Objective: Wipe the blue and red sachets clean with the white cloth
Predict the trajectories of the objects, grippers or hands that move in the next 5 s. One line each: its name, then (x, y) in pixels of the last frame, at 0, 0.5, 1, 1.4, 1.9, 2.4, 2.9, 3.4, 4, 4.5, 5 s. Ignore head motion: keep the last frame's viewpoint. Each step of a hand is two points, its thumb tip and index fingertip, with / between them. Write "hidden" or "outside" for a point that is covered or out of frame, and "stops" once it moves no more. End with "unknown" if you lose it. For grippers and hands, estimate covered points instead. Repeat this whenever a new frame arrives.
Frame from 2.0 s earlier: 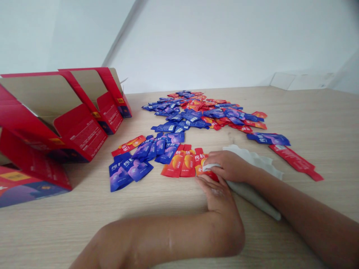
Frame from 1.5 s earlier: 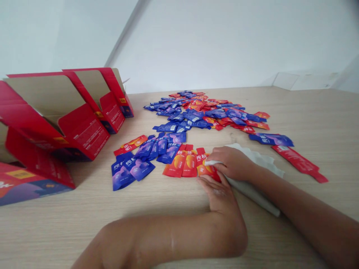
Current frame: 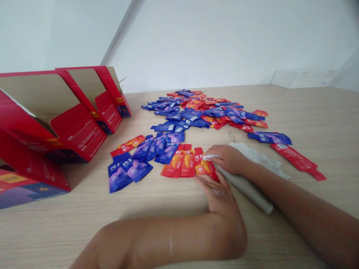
right hand: (210, 159)/(204, 159) (209, 168)/(202, 168) (210, 163)/(204, 162) (210, 164)/(202, 163) (211, 166)/(204, 165) (210, 160)/(204, 158) (209, 163)/(203, 162) (209, 165)/(202, 165) (209, 163)/(202, 163) (210, 169)/(202, 171) (210, 168)/(202, 168)

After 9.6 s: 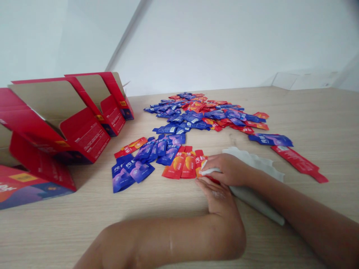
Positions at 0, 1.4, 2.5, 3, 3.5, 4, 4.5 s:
white cloth: (251, 177) (251, 175) (250, 177) (250, 177) (250, 177) (243, 180) (244, 178)
right hand: (210, 172)/(203, 173) (214, 167)/(206, 166) unknown

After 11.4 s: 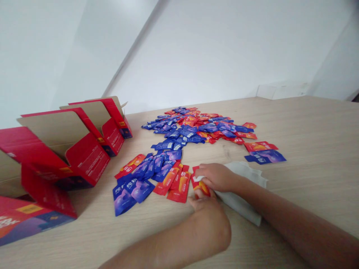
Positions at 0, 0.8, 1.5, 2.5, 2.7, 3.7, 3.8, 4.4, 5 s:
white cloth: (238, 188) (235, 184) (230, 183) (232, 186) (235, 184) stops
left hand: (216, 207)/(217, 191) (215, 209)/(210, 191) (210, 207)/(207, 193) (213, 209)/(208, 193) (213, 210)/(210, 190) stops
right hand: (204, 180)/(199, 179) (203, 177)/(197, 175) (200, 186)/(195, 187) (201, 186)/(197, 188) (204, 175)/(197, 176) stops

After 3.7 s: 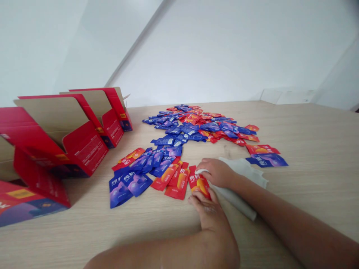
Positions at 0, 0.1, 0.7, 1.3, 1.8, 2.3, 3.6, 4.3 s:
right hand: (203, 173)/(197, 173) (204, 174)/(197, 174) (203, 173)/(197, 173) (203, 172)/(197, 172) (202, 173)/(196, 173) (201, 178)/(195, 179) (203, 173)/(198, 172) (202, 181)/(196, 183)

